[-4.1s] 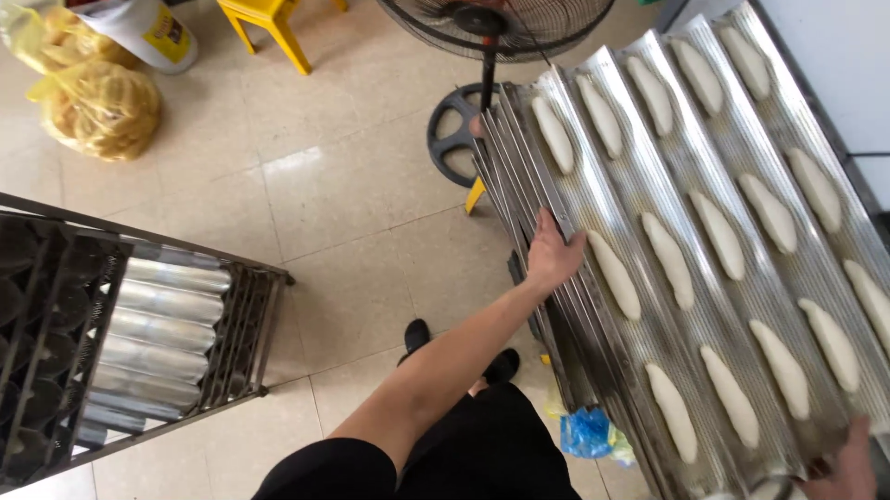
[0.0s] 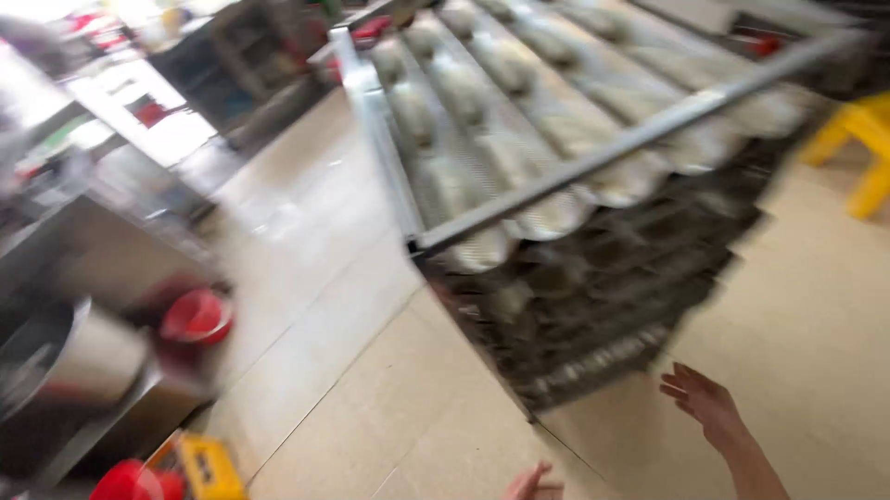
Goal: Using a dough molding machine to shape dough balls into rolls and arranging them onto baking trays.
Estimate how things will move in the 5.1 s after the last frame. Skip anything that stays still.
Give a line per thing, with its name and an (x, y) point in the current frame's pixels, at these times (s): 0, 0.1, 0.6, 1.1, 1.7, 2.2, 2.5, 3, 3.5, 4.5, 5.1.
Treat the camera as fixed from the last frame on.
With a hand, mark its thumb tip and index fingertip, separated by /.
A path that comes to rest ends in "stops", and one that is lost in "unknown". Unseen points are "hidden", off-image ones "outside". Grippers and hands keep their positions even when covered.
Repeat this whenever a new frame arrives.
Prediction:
shaped dough roll: hidden hidden (794, 447) (780, 399) outside (844, 227) (814, 213) stops
shaped dough roll: hidden hidden (755, 400) (755, 400) hidden hidden hidden (840, 374) (806, 268) (769, 254) (769, 254)
shaped dough roll: hidden hidden (713, 392) (713, 392) (713, 392) (713, 392) (713, 392) (713, 392) (712, 390) (710, 387) (693, 319)
right hand: (676, 367)/(671, 362) (651, 391)/(646, 381) (706, 382)/(696, 375) (764, 401)/(756, 417) outside (877, 256)/outside outside (857, 383)/(866, 378) (851, 304)/(864, 289) (784, 421)/(790, 416) (804, 358)/(810, 343)

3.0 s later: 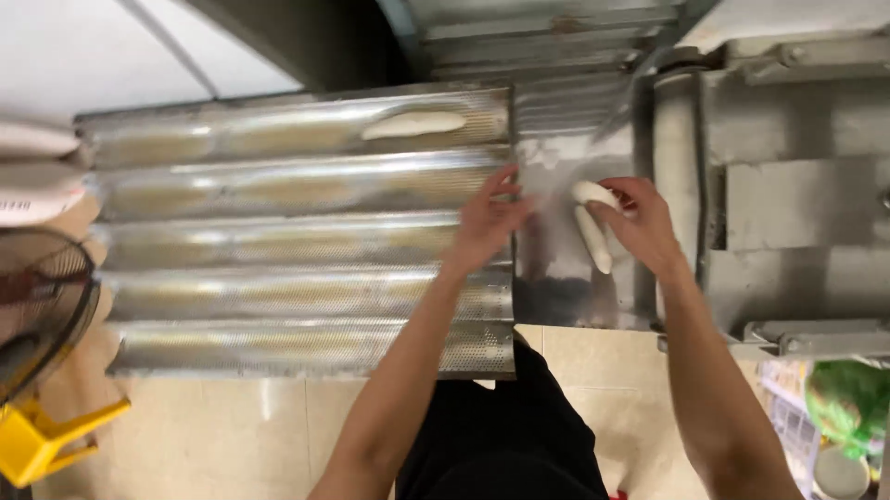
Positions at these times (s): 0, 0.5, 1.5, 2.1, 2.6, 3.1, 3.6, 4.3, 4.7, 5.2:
shaped dough roll: (597, 194) (462, 180) (434, 199) (434, 199) (434, 199) hidden hidden hidden hidden hidden
shaped dough roll: (594, 239) (596, 242) (601, 247) (500, 252) (464, 230) hidden hidden hidden hidden hidden
left hand: (526, 205)/(514, 170) (428, 179)/(434, 169) (525, 276)/(524, 259) (449, 271)/(459, 261) (422, 260)/(414, 246) (597, 425)/(598, 405) outside outside outside outside
right hand: (592, 209)/(601, 190) (486, 198)/(482, 173) (609, 273)/(616, 257) (492, 290)/(491, 267) (478, 257)/(478, 241) (803, 493)/(816, 483) outside outside outside outside

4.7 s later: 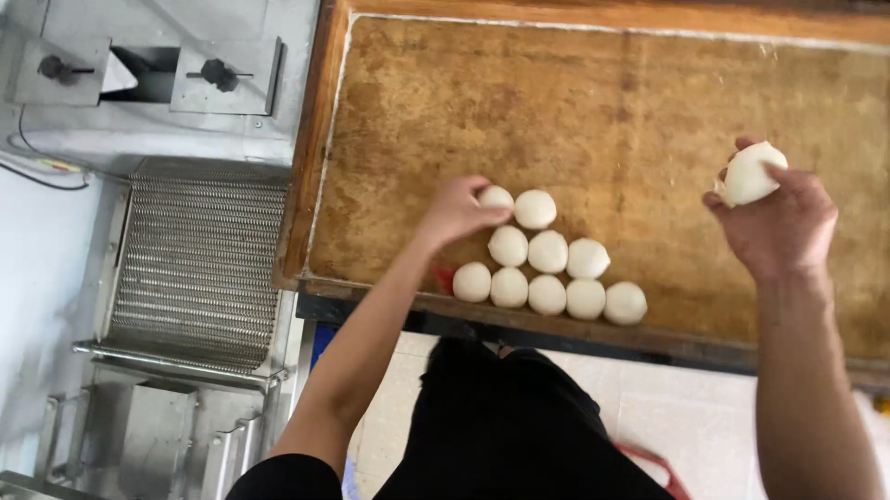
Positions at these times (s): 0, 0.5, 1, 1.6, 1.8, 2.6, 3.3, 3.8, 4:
round dough ball: (752, 174) (285, 80) (83, 81) hidden hidden hidden hidden hidden hidden
round dough ball: (394, 239) (240, 228) (107, 169) (44, 90) (39, 52) hidden hidden hidden hidden
round dough ball: (494, 203) (308, 190) (168, 142) (110, 78) hidden hidden hidden hidden hidden
round dough ball: (534, 210) (534, 210) (534, 210) (534, 210) (534, 210) (534, 210) (629, 103) (223, 58) (170, 60)
round dough ball: (508, 246) hidden hidden hidden hidden (546, 242) (375, 216) (242, 195) (220, 181)
round dough ball: (471, 282) (471, 282) (471, 282) (471, 282) (471, 282) (471, 282) (498, 246) (229, 147) (189, 137)
left hand: (508, 209)/(497, 199) (292, 199)/(291, 176) (129, 149)/(160, 131) (95, 133)/(139, 93) (86, 147)/(124, 115) (558, 251)/(534, 229) (495, 257)/(493, 236) (209, 146)/(212, 128) (154, 132)/(185, 120)
right hand: (772, 172)/(748, 155) (307, 86)/(306, 54) (121, 86)/(131, 70) (119, 101)/(126, 80) (108, 80)/(111, 52) (580, 173)/(589, 151) (636, 78)/(609, 80) (203, 58)/(205, 27) (154, 48)/(154, 21)

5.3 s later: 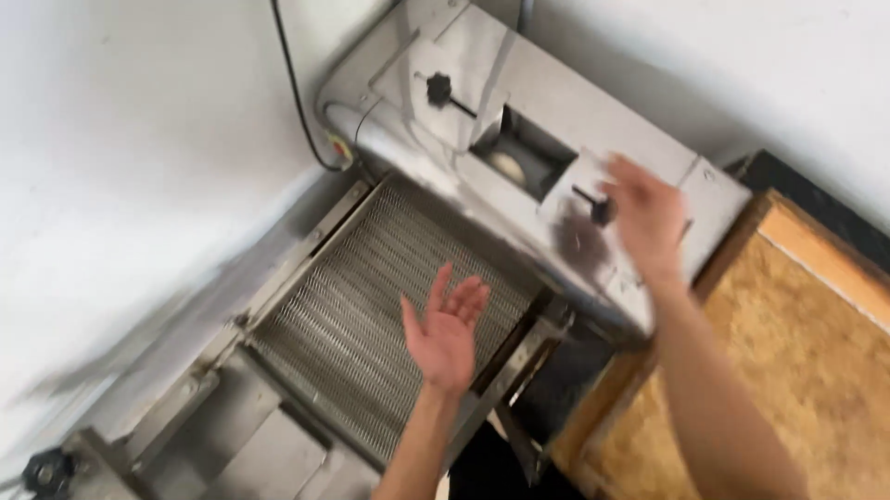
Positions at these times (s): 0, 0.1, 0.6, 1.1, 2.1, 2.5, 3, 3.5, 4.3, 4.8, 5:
shaped dough roll: hidden hidden hidden hidden hidden hidden hidden hidden (185, 497) outside outside
left hand: (405, 300)/(451, 265) (382, 327)/(424, 295) outside outside outside outside outside outside outside outside outside
right hand: (618, 182)/(609, 165) (678, 217)/(668, 206) (406, 470)/(397, 447) outside outside outside outside outside outside/(211, 477) outside outside

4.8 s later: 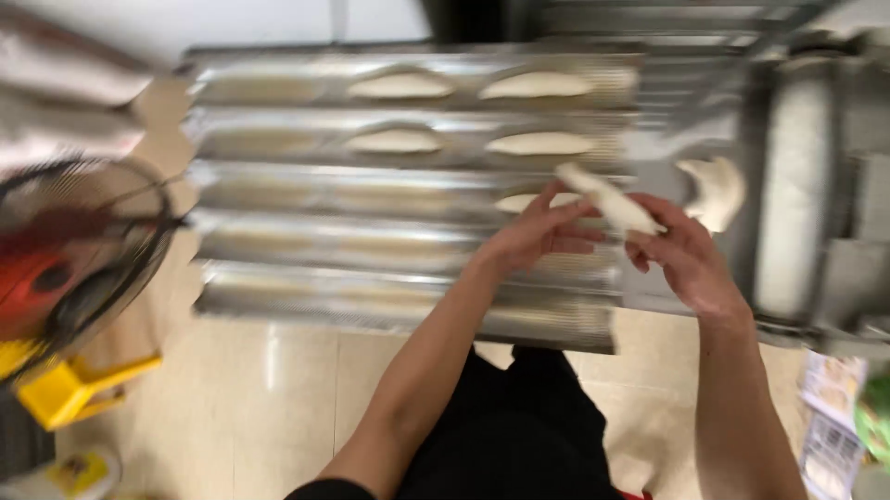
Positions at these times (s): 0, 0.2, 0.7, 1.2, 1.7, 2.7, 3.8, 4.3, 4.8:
shaped dough roll: (609, 200) (461, 207) (406, 207) stops
shaped dough roll: hidden hidden hidden (706, 202) (541, 266) (389, 262) stops
shaped dough roll: hidden hidden hidden hidden hidden (720, 219) (526, 266) (504, 265) (504, 265)
shaped dough roll: hidden hidden hidden hidden hidden (700, 208) (700, 208) (698, 190) (503, 316)
left hand: (579, 208)/(575, 182) (439, 190)/(452, 188) (369, 207)/(357, 207) (481, 222)/(481, 213) (523, 252)/(526, 235) (478, 266)/(477, 254) (502, 257)/(481, 246) (549, 249)/(546, 238) (485, 301)/(490, 296)
right hand: (637, 233)/(629, 201) (481, 227)/(480, 194) (562, 196)/(565, 184) (709, 221)/(730, 207) (551, 274)/(546, 246) (711, 221)/(740, 236) (636, 235)/(636, 228) (703, 188)/(696, 185) (522, 326)/(519, 291)

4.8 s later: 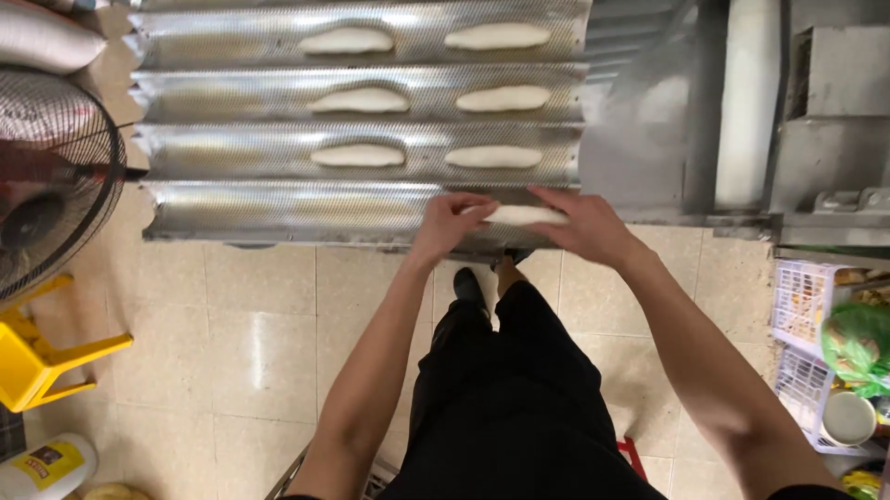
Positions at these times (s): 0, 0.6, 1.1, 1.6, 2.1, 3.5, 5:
shaped dough roll: (516, 214) (490, 258) hidden hidden hidden hidden hidden
left hand: (495, 202)/(499, 199) (575, 269)/(565, 249) outside outside outside outside outside
right hand: (534, 227)/(531, 191) (777, 295)/(795, 266) outside outside outside outside outside

